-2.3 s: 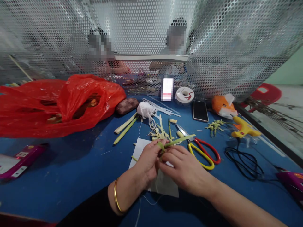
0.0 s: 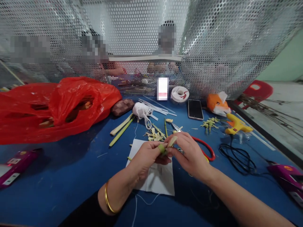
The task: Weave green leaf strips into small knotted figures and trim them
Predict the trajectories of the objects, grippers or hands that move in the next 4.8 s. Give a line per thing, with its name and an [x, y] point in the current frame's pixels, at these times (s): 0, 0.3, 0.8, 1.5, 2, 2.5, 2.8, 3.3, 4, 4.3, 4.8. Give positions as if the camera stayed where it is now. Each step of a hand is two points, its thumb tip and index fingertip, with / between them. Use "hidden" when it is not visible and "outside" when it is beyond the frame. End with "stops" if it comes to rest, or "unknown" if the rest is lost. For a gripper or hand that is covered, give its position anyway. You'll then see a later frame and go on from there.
left hand: [171, 143]/[172, 152] [171, 141]/[173, 150] [172, 144]/[176, 146] [168, 142]/[169, 149] [168, 145]/[166, 148] [167, 146]/[168, 146] [167, 146]/[170, 145] [164, 143]/[169, 145] [163, 145]/[169, 147] [165, 145]/[170, 148] [164, 140]/[168, 144]
right hand: [169, 146]/[169, 151] [171, 144]/[174, 142] [171, 143]/[173, 148] [170, 140]/[168, 136] [170, 147]/[166, 150] [167, 145]/[164, 149] [170, 143]/[166, 144] [173, 143]/[169, 145] [173, 145]/[172, 148] [172, 146]/[169, 149] [171, 142]/[168, 142]

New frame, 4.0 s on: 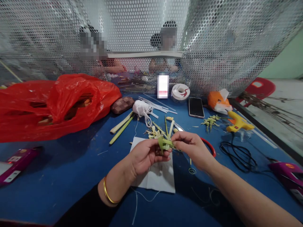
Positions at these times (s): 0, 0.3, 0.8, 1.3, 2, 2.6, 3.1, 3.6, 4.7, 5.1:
woven green leaf strip knot: [165, 144] [165, 144] [163, 141] [164, 143] [165, 144] [163, 143] [165, 145] [169, 151] [180, 181] [179, 175]
left hand: [163, 142]/[170, 145] [165, 142]/[170, 146] [164, 138]/[168, 142] [170, 140]/[170, 145] [169, 141]/[172, 148] [167, 141]/[170, 148] [169, 143]/[170, 149] [175, 149]/[178, 157] [187, 181]/[190, 188] [186, 169]/[189, 182]
right hand: [174, 143]/[172, 145] [173, 143]/[169, 147] [172, 139]/[169, 140] [171, 142]/[172, 146] [171, 143]/[174, 147] [171, 143]/[169, 145] [170, 139]/[173, 141] [168, 140]/[174, 148] [175, 157]/[170, 158] [165, 148]/[168, 150]

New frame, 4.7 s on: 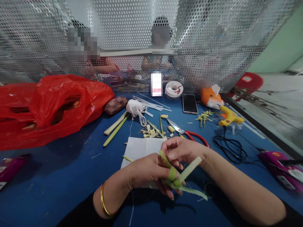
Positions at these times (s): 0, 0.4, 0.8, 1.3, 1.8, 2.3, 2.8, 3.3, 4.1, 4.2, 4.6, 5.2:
woven green leaf strip knot: [174, 178] [173, 173] [174, 173] [163, 150] [157, 141] [155, 136] [149, 134] [152, 136] [155, 134] [155, 134] [153, 133] [154, 138]
left hand: [180, 178]/[184, 185] [179, 166]/[183, 179] [181, 168]/[186, 178] [165, 146]/[168, 157] [159, 139]/[166, 140] [154, 134]/[162, 133] [147, 133]/[155, 131] [151, 134]/[159, 132] [161, 136]/[158, 133] [160, 136]/[158, 132] [158, 134]/[159, 133] [161, 142]/[161, 139]
right hand: [169, 155]/[164, 157] [158, 147]/[162, 148] [157, 145]/[160, 147] [160, 141]/[162, 143] [168, 129]/[165, 133] [151, 150]/[153, 158] [160, 157]/[166, 162] [153, 151]/[155, 156] [157, 147]/[163, 158] [156, 148]/[163, 159] [162, 134]/[162, 141] [163, 134]/[166, 140]

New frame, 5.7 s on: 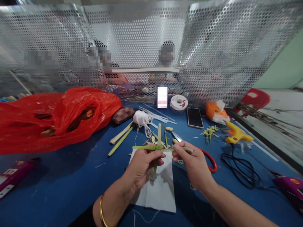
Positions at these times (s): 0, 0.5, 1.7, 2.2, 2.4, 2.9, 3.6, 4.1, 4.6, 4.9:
woven green leaf strip knot: [159, 149] [162, 152] [165, 151] [165, 150] [164, 149] [163, 150] [168, 163] [172, 170] [170, 160] [176, 174]
left hand: [165, 151]/[164, 149] [172, 158]/[171, 154] [168, 150]/[166, 157] [167, 150]/[164, 156] [167, 149]/[164, 150] [164, 151]/[163, 146] [172, 158]/[173, 162] [178, 170]/[177, 174] [170, 155]/[175, 159] [177, 165]/[181, 176]
right hand: [172, 145]/[173, 149] [167, 149]/[167, 160] [168, 155]/[169, 164] [167, 158]/[168, 167] [168, 155]/[169, 163] [191, 132]/[181, 137] [168, 153]/[169, 157] [170, 152]/[172, 159] [181, 138]/[175, 146] [170, 148]/[167, 156]

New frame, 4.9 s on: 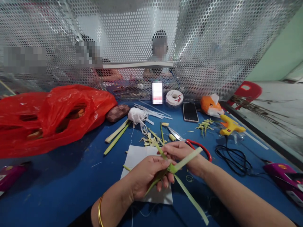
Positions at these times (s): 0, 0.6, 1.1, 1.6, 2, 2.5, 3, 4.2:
woven green leaf strip knot: [172, 168] [177, 182] [174, 167] [166, 162] [168, 168] [155, 141] [158, 143] [158, 144]
left hand: [172, 159]/[177, 170] [181, 177]/[188, 190] [175, 161]/[181, 167] [169, 154]/[172, 163] [175, 164]/[175, 170] [161, 145]/[161, 138] [164, 148]/[164, 140] [162, 146]/[161, 143]
right hand: [165, 144]/[163, 152] [159, 157]/[165, 160] [164, 142]/[161, 146] [165, 145]/[166, 154] [166, 145]/[167, 155] [161, 152]/[159, 152] [158, 155]/[160, 163] [157, 159]/[163, 171]

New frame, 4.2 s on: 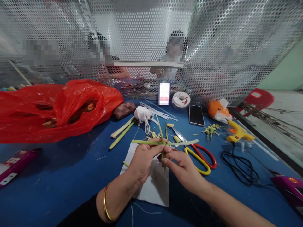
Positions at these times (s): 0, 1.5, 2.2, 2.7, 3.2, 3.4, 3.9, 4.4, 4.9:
woven green leaf strip knot: [164, 144] [172, 163] [177, 178] [175, 161] [161, 145] [162, 146] [172, 156] [177, 177] [177, 169]
left hand: [168, 145]/[167, 143] [177, 157]/[180, 165] [182, 172]/[187, 184] [176, 154]/[181, 161] [168, 145]/[167, 147] [170, 146]/[166, 156] [177, 158]/[178, 160] [183, 170]/[189, 183] [181, 161]/[187, 172]
right hand: [162, 158]/[167, 170] [175, 149]/[173, 151] [168, 154]/[170, 160] [173, 139]/[169, 143] [171, 146]/[170, 147] [176, 142]/[171, 150] [192, 127]/[179, 137] [168, 153]/[171, 157] [170, 145]/[170, 148]

